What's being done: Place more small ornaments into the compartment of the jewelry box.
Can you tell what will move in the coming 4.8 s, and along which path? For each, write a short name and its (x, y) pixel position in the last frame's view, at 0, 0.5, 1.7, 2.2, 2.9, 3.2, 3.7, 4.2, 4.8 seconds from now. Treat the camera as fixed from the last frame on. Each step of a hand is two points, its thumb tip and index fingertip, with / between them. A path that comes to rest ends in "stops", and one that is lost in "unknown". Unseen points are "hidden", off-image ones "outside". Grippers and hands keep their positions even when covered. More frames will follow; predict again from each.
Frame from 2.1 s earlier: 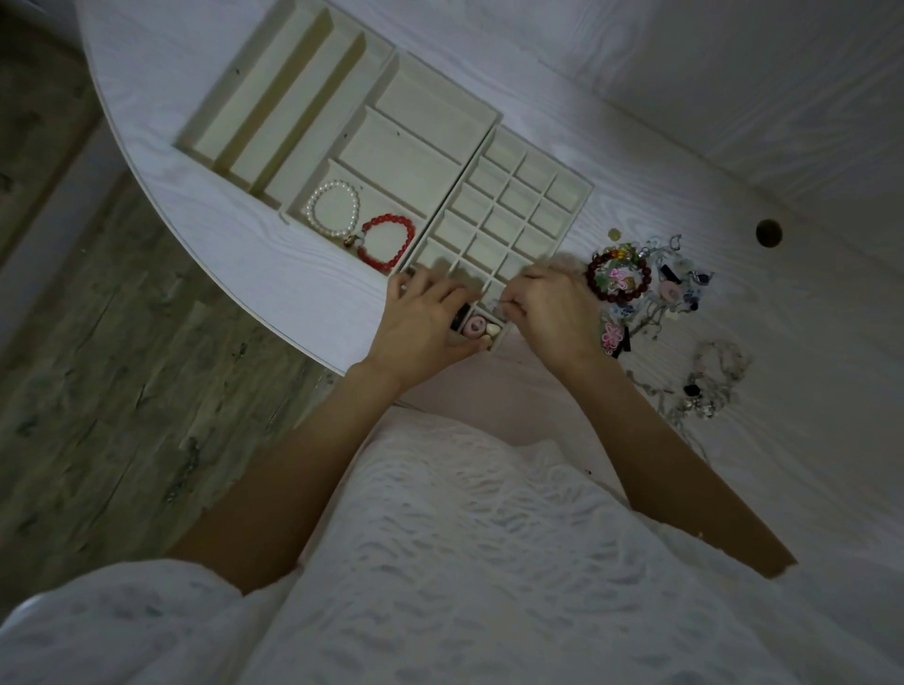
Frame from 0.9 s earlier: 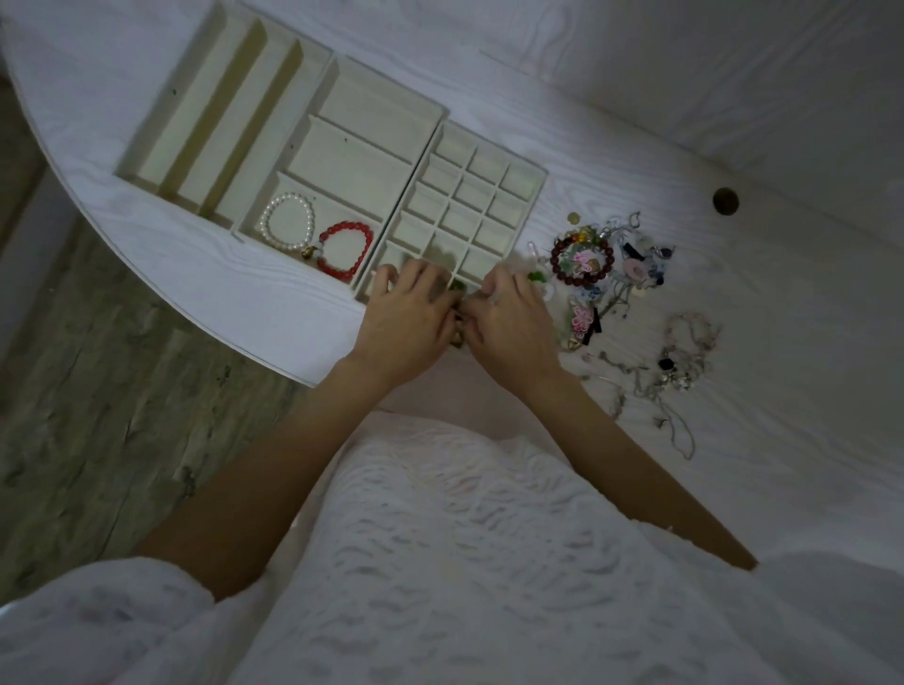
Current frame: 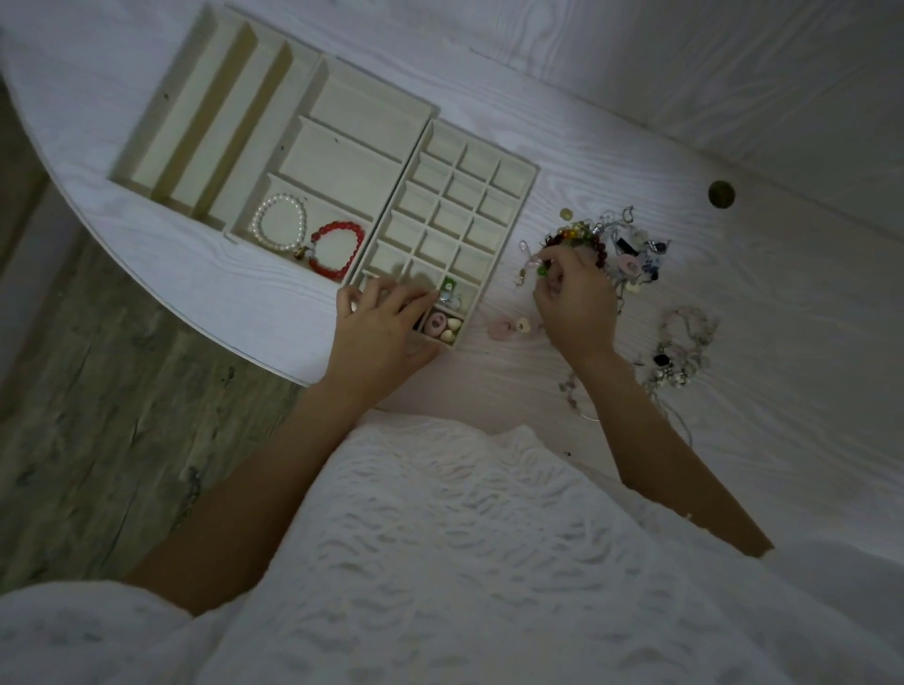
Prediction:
green and white bead earring: (542, 270) (480, 292) (457, 299) stops
small pale pink earring: (525, 250) (525, 250) (525, 250) (525, 250) (525, 250) (525, 250) (525, 250) (526, 245) (478, 250)
left hand: (441, 341)/(431, 293) (440, 343)/(429, 295) (438, 341)/(428, 297) (436, 323)/(428, 297) (445, 328)/(447, 301) (443, 320)/(445, 291) (441, 309)/(442, 301) (416, 316)/(408, 291) (427, 326)/(413, 284)
right hand: (547, 279)/(540, 260) (474, 296)/(475, 286) (479, 311)/(470, 310) (473, 287)/(464, 288) (491, 298)/(477, 289) (484, 304)/(479, 296) (482, 298)/(477, 301) (530, 244)/(537, 242) (480, 244)/(482, 243)

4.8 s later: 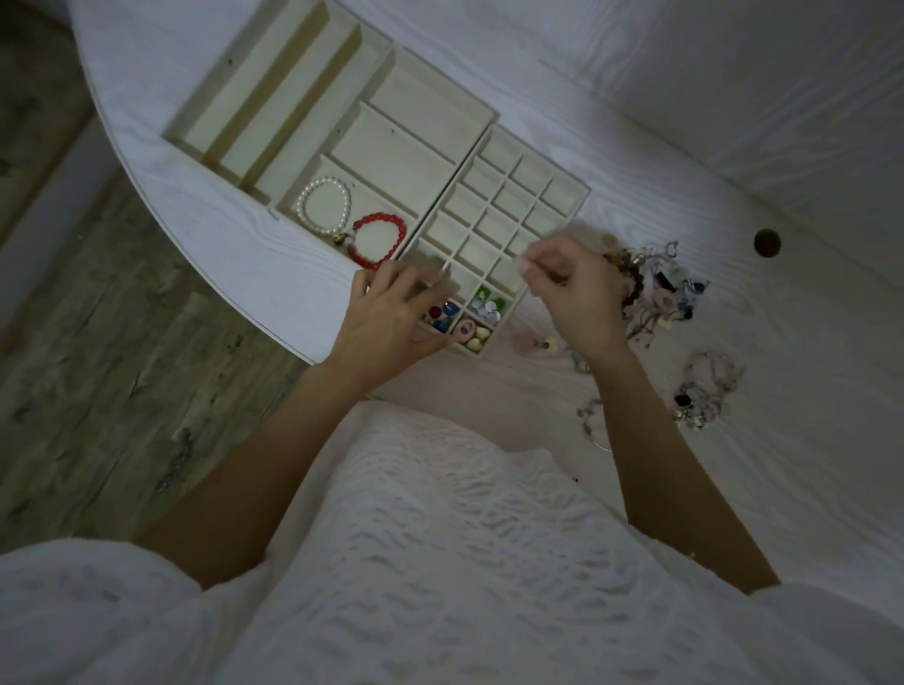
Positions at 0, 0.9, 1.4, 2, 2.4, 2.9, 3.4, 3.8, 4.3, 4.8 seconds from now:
small pale pink earring: (521, 264) (503, 276) (509, 269) (506, 275) (509, 278) (510, 277) hidden hidden hidden hidden
left hand: (458, 332)/(449, 287) (453, 320)/(455, 283) (472, 289)/(475, 269) (495, 276)/(492, 281) (483, 284)/(492, 273) (482, 285)/(491, 274) (491, 284)/(488, 278) (483, 287)/(490, 276) (480, 290)/(491, 284) (472, 290)/(479, 268)
right hand: (525, 259)/(526, 258) (512, 281)/(512, 282) (536, 288)/(535, 293) (517, 272)/(521, 278) (533, 283)/(532, 283) (547, 287)/(531, 280) (533, 288)/(526, 292) (533, 300)/(521, 293) (586, 305)/(583, 297) (577, 300)/(583, 305)

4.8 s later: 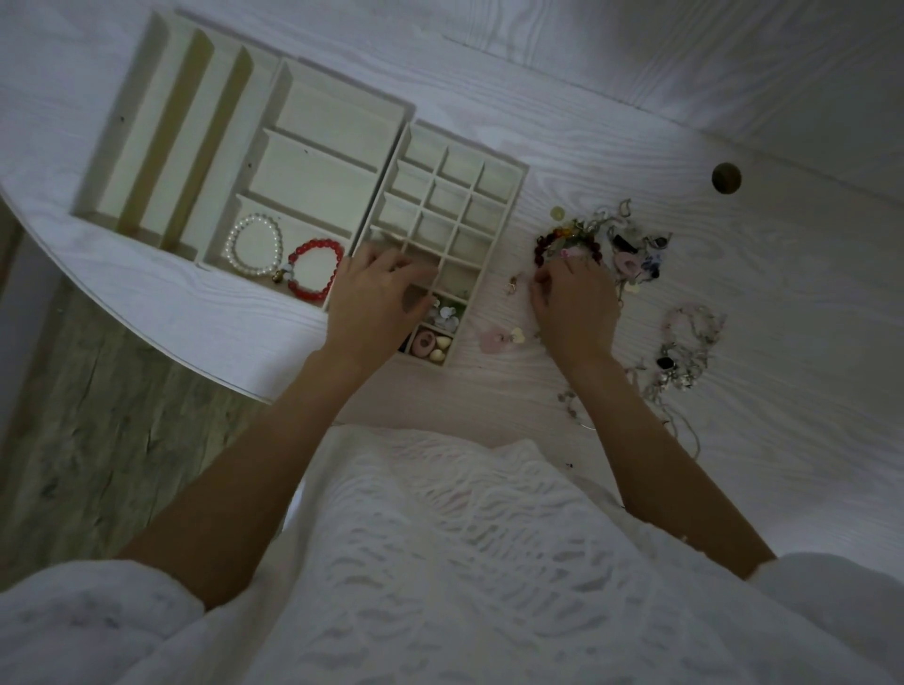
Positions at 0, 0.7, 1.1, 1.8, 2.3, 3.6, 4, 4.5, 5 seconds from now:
small pale pink earring: (534, 280) (523, 290) (480, 264) (458, 274) (461, 274) (459, 271) (459, 272) hidden hidden
left hand: (423, 298)/(425, 274) (425, 297)/(427, 273) (426, 297)/(427, 274) (430, 289)/(441, 279) (459, 281)/(438, 274) (445, 262)/(430, 263) (436, 268)/(424, 267) (446, 266)/(433, 263) (444, 279)/(446, 278)
right hand: (536, 283)/(543, 288) (531, 293)/(538, 292) (478, 253)/(481, 259) (480, 279)/(476, 279) (485, 276)/(478, 275) (463, 283)/(481, 283) (475, 283)/(484, 284) (474, 286)/(476, 291) (473, 295)/(470, 292)

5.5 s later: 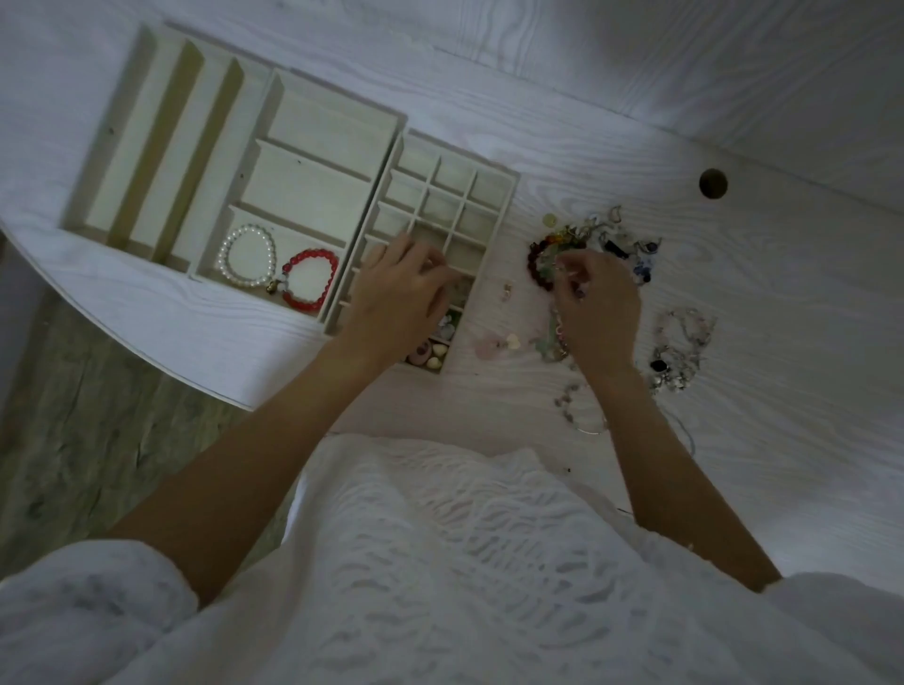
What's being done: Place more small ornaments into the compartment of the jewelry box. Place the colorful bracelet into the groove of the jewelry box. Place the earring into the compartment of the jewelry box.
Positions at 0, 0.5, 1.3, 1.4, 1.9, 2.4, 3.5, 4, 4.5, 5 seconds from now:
dark red bracelet with colorful beads: (559, 260) (564, 264) (415, 271) (359, 236) (292, 196) (279, 190) stops
round black and gold earring: (549, 219) (549, 219) (549, 219) (549, 219) (549, 219) (549, 219) (549, 219) (546, 209) (542, 198) (445, 198)
left hand: (446, 280)/(450, 277) (553, 252)/(549, 226) (397, 271)/(399, 249) (335, 236)/(340, 210) (252, 214)/(267, 208) (253, 210)/(255, 210) (469, 313)/(475, 268) (463, 312)/(476, 268) (474, 285)/(469, 249) (360, 255)/(357, 226)
right hand: (562, 267)/(562, 257) (570, 259)/(586, 260) (438, 264)/(437, 248) (384, 234)/(379, 212) (341, 200)/(326, 196) (304, 204)/(304, 204) (591, 291)/(589, 287) (553, 213)/(554, 222) (558, 187)/(551, 194) (455, 192)/(444, 194)

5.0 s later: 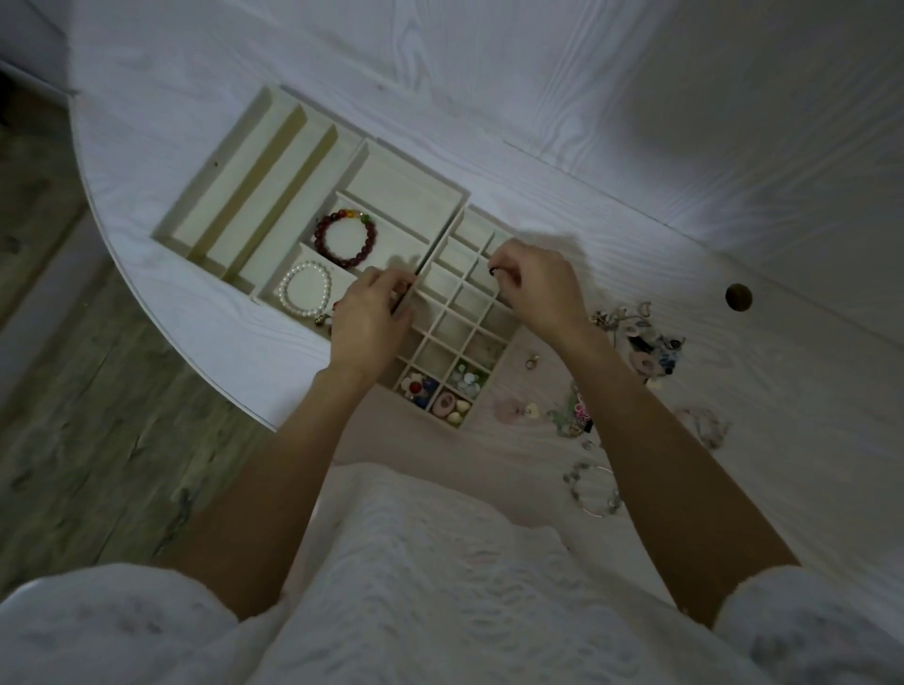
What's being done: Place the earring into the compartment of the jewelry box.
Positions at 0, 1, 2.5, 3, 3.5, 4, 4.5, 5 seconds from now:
round black and gold earring: (493, 270) (526, 272) (517, 270) stops
round black and gold earring: (581, 330) (581, 330) (581, 330) (559, 302) (536, 272) (528, 276) stops
left hand: (407, 306)/(409, 280) (400, 305)/(409, 277) (399, 303)/(410, 276) (412, 281)/(411, 264) stops
right hand: (503, 266)/(493, 266) (539, 258)/(534, 261) (585, 333)/(591, 326) (580, 342)/(583, 329) (537, 268)/(534, 266) (537, 263)/(537, 264) (538, 263)/(535, 268) (525, 256)/(524, 259)

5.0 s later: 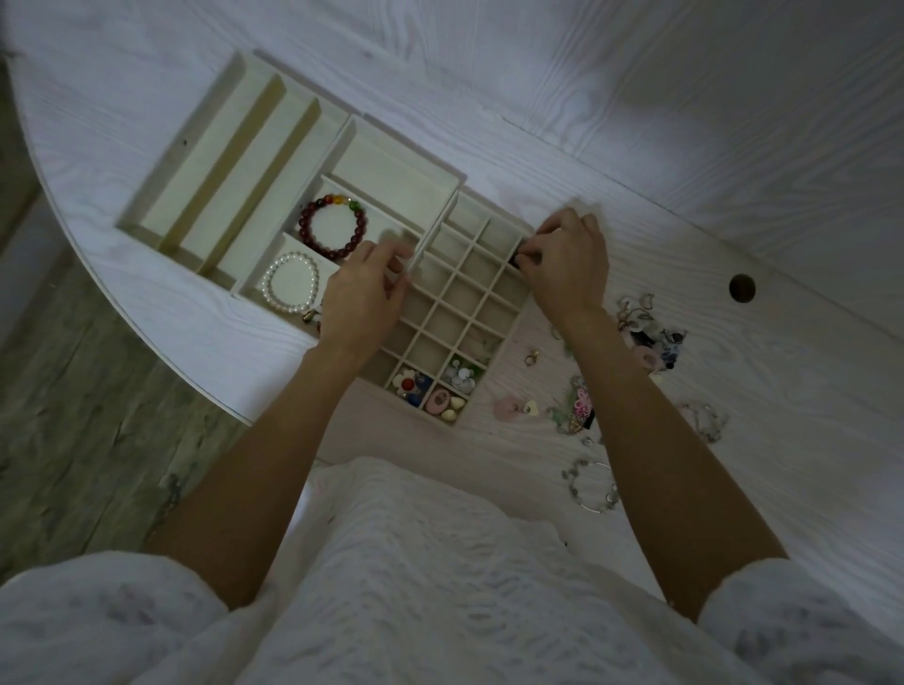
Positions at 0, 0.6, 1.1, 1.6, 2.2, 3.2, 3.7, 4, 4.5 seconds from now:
small silver earring: (646, 301) (646, 301) (646, 301) (642, 308) (561, 255) (527, 252) stops
left hand: (407, 271)/(405, 253) (405, 273)/(404, 254) (513, 352)/(512, 319) (499, 349)/(515, 321) (498, 347)/(516, 323) (499, 346)/(516, 322) (498, 347)/(516, 323) (499, 347)/(517, 321) (501, 347)/(510, 313)
right hand: (526, 247)/(524, 249) (554, 245)/(547, 242) (623, 375)/(650, 330) (640, 296)/(631, 283) (563, 261)/(555, 254) (556, 259)/(544, 266) (572, 267)/(544, 263) (590, 281)/(570, 249) (620, 375)/(627, 343)

